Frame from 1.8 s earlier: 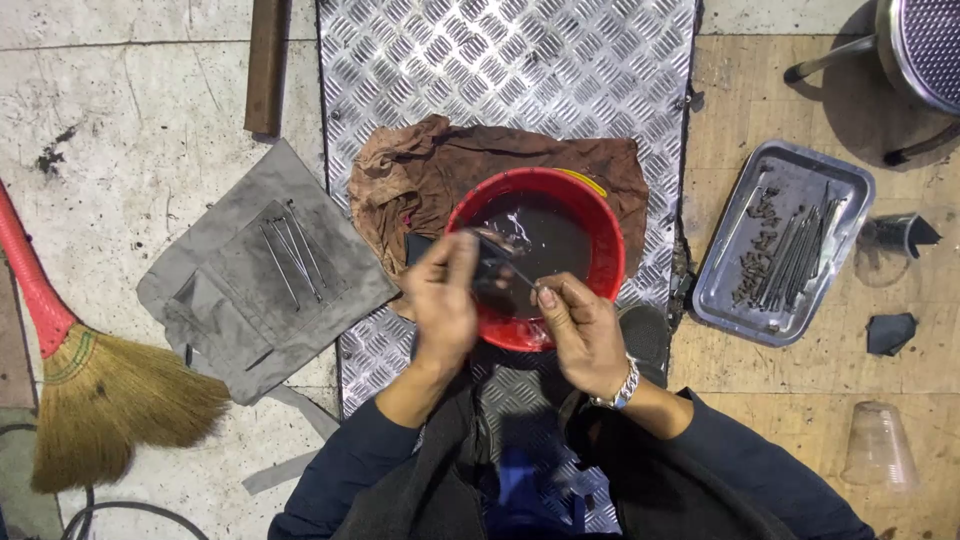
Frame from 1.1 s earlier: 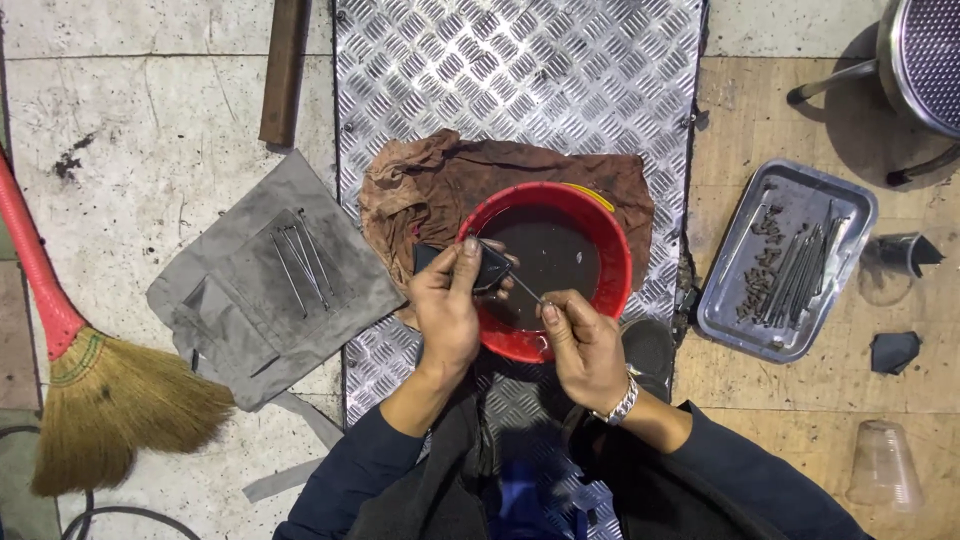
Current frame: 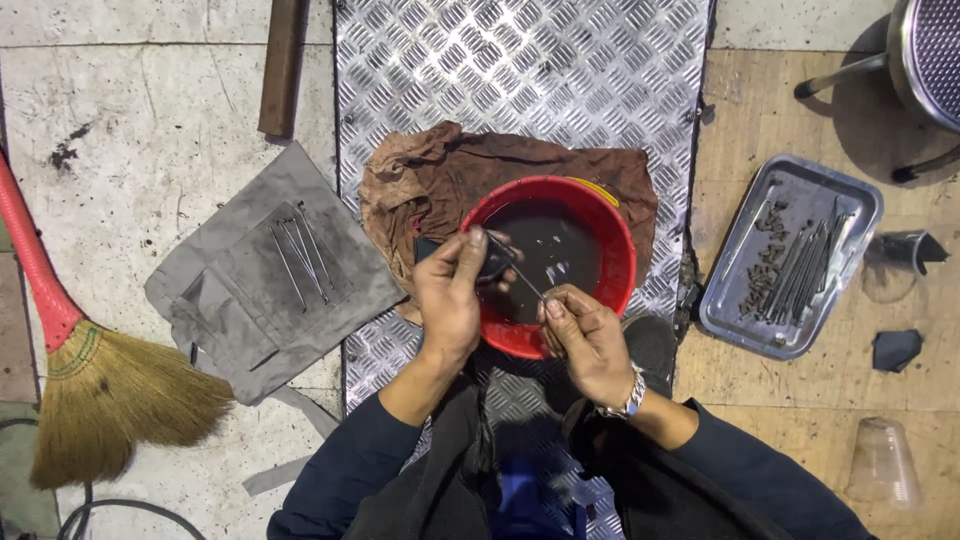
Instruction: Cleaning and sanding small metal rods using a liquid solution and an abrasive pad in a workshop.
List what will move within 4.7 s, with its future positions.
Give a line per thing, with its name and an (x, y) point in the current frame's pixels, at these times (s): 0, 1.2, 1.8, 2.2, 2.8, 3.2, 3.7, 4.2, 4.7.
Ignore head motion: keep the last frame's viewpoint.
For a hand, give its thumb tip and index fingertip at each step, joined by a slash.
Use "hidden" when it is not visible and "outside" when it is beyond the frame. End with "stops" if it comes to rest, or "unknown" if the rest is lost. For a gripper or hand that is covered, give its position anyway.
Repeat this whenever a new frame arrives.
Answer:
thin metal spoke with a bent end: (526, 280) (523, 281) (523, 283) (522, 287) (522, 290) (529, 275) (546, 253) stops
folded piece of dark sandpaper: (492, 260) (486, 258) (489, 266) (492, 276) (495, 284) (504, 258) (504, 261) (499, 249) (518, 280)
left hand: (478, 232)/(501, 238) (475, 234)/(491, 251) (479, 237)/(489, 259) (482, 247)/(494, 263) (499, 258)/(506, 270) (508, 268)/(501, 233) (485, 259)/(481, 248) (490, 261)/(475, 256) (539, 294)/(509, 236)
right hand: (555, 299)/(536, 317) (550, 308)/(535, 318) (546, 307)/(533, 314) (547, 312)/(533, 317) (544, 312)/(531, 314) (556, 294)/(534, 302) (575, 281)/(556, 292) (567, 287)/(547, 298) (567, 284)/(548, 294)

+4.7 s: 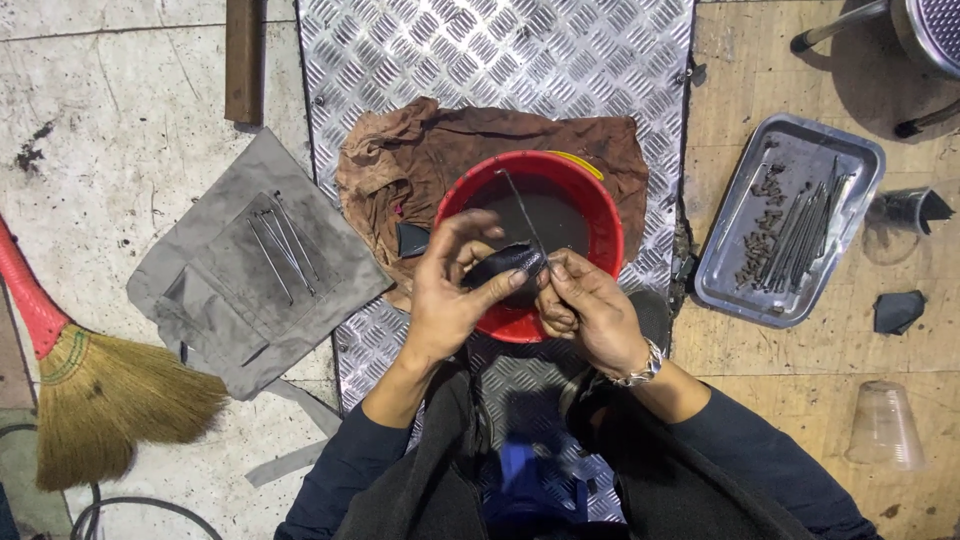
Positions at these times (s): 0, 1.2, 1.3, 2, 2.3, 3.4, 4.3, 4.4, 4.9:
thin metal spoke with a bent end: (535, 235) (516, 256) (518, 257) (516, 260) (517, 263) (513, 271) (525, 278) stops
folded piece of dark sandpaper: (504, 264) (495, 249) (497, 258) (483, 246) (484, 251) (480, 236) (507, 266) stops
left hand: (526, 278)/(493, 218) (508, 237)/(496, 242) (520, 242)/(509, 244) (509, 236)/(499, 235) (508, 241)/(495, 243) (486, 227)/(469, 214) (529, 258)/(516, 229) (534, 269)/(513, 230) (533, 259)/(517, 239)
right hand: (558, 265)/(538, 276) (543, 277)/(532, 294) (542, 275)/(533, 292) (540, 279)/(529, 296) (535, 280)/(520, 298) (530, 293)/(516, 303) (533, 285)/(514, 288) (542, 279)/(518, 288) (534, 284)/(513, 293)

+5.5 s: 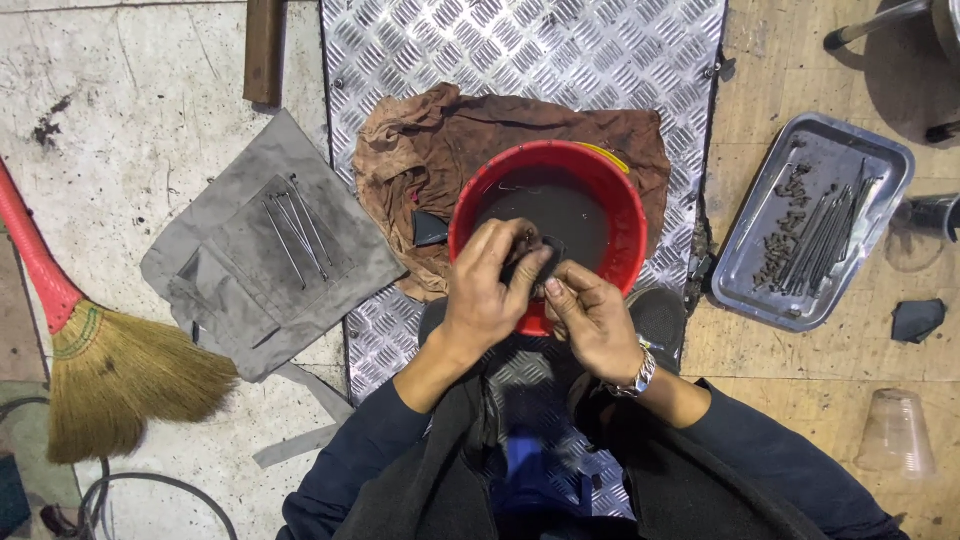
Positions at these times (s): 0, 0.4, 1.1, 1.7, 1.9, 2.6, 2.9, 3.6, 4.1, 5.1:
thin metal spoke with a bent end: (545, 272) (534, 273) (530, 274) (537, 276) (535, 273) (542, 272) (562, 255) (546, 274) (545, 280) (550, 268)
folded piece of dark sandpaper: (535, 256) (520, 241) (512, 243) (528, 258) (522, 250) (520, 264) (497, 260) (524, 284) (520, 295) (523, 271)
left hand: (538, 239)/(534, 230) (521, 228)/(523, 237) (513, 233)/(519, 246) (543, 259)/(529, 248) (523, 243)/(504, 245) (512, 256)/(511, 243) (526, 252)/(519, 241) (545, 251)/(530, 262) (540, 255)/(534, 261) (534, 251)/(524, 258)
right hand: (555, 280)/(536, 295) (550, 283)/(532, 298) (548, 287)/(533, 300) (538, 286)/(532, 293) (537, 284)/(534, 287) (554, 283)/(549, 292) (568, 263)/(554, 273) (546, 282)/(536, 286) (558, 280)/(546, 295) (561, 277)/(549, 276)

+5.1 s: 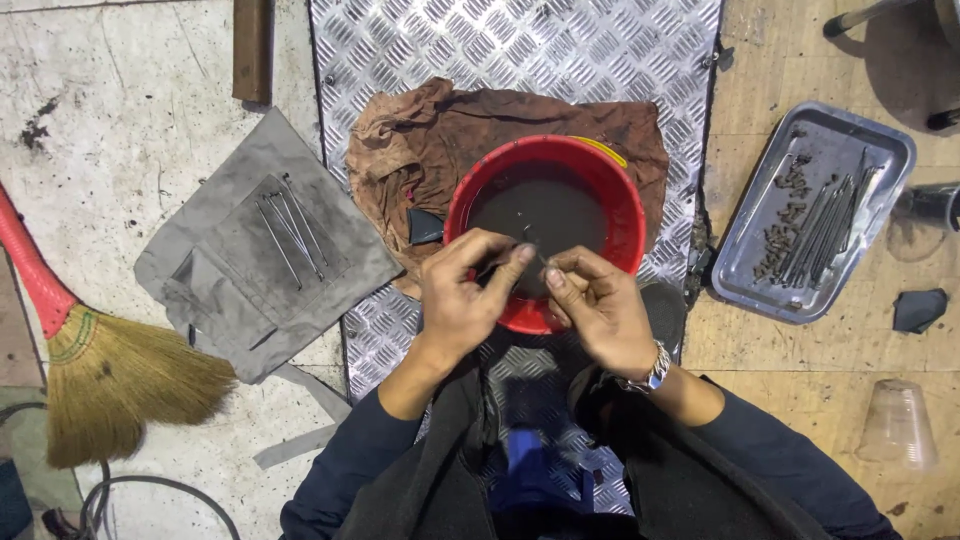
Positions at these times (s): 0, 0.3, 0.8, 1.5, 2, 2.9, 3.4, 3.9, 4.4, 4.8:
thin metal spoke with a bent end: (545, 264) (538, 269) (540, 267) (537, 273) (536, 272) (537, 271) (543, 263) (584, 269) (561, 273) (557, 272)
folded piece of dark sandpaper: (516, 268) (498, 251) (511, 264) (500, 257) (498, 266) (477, 230) (498, 221) (526, 209) (514, 267) (519, 269)
left hand: (527, 248)/(517, 255) (523, 234)/(511, 249) (538, 246)/(525, 262) (526, 242)/(518, 263) (522, 246)/(518, 263) (505, 214)/(496, 233) (566, 320)/(563, 320) (547, 215)/(531, 213) (545, 253)/(530, 264) (555, 262)/(534, 272)
right hand: (556, 273)/(543, 272) (545, 278)/(535, 281) (548, 276)/(535, 278) (544, 280)/(530, 283) (542, 277)/(528, 281) (548, 278)/(531, 291) (554, 271)/(541, 281) (592, 272)/(575, 286) (571, 270)/(555, 285) (566, 270)/(548, 291)

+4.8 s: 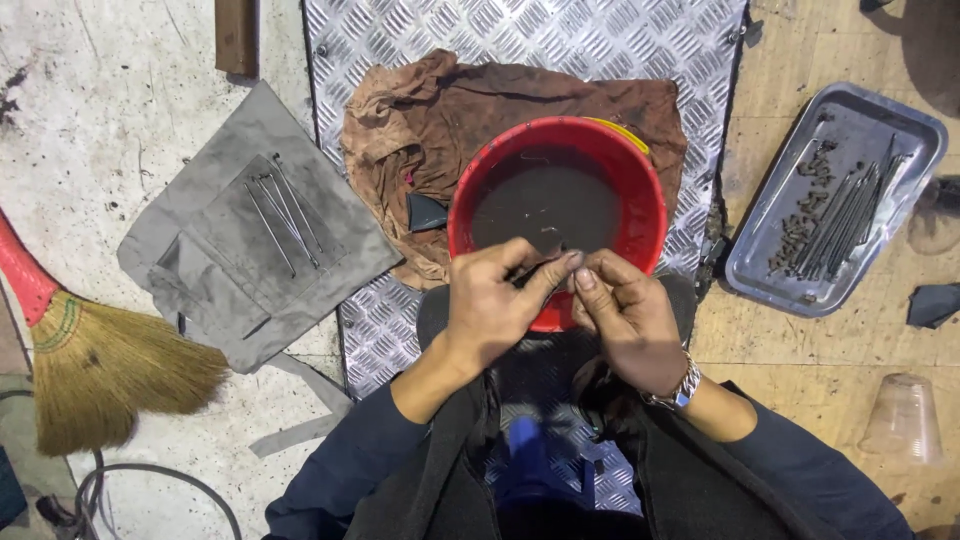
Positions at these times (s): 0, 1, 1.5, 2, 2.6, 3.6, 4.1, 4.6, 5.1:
thin metal spoke with a bent end: (574, 270) (562, 262) (560, 273) (553, 270) (552, 267) (549, 261) (551, 265) (548, 274) (540, 270)
folded piece of dark sandpaper: (534, 268) (527, 275) (522, 259) (512, 252) (511, 242) (489, 241) (524, 257) (506, 243) (485, 245)
left hand: (575, 263)/(550, 272) (562, 265)/(540, 280) (556, 254)/(535, 270) (547, 246)/(535, 234) (543, 241)/(527, 212) (525, 224)/(479, 167) (551, 253)/(514, 198) (542, 238)/(521, 223) (491, 209)/(515, 225)
right hand: (584, 269)/(564, 290) (583, 268)/(559, 294) (567, 278)/(553, 301) (563, 280)/(550, 299) (564, 279)/(549, 297) (567, 283)/(552, 295) (583, 285)/(555, 304) (568, 298)/(551, 293) (569, 298)/(560, 286)

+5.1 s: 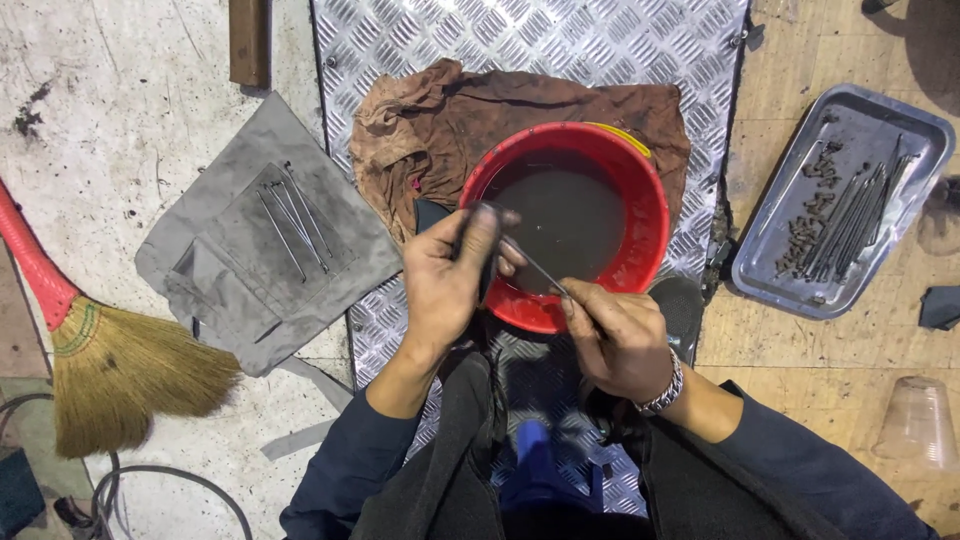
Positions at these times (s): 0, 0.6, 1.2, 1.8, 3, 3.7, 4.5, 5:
thin metal spoke with a bent end: (540, 270) (563, 241) (555, 267) (555, 280) (540, 258) (536, 254) (558, 243) (562, 242)
folded piece of dark sandpaper: (486, 246) (533, 246) (500, 240) (499, 248) (492, 211) (482, 217) (564, 255) (462, 232)
left hand: (491, 211)/(514, 226) (518, 243)/(520, 237) (512, 246)/(503, 217) (534, 239)/(517, 226) (504, 207)/(505, 226) (488, 212)/(493, 229) (577, 262)/(561, 249) (492, 233)/(488, 224)
right hand: (569, 297)/(560, 285) (575, 280)/(585, 240) (587, 303)/(562, 299) (585, 305)/(560, 308) (577, 298)/(566, 286) (583, 288)/(559, 309) (594, 270)/(586, 288) (595, 275)/(572, 289)

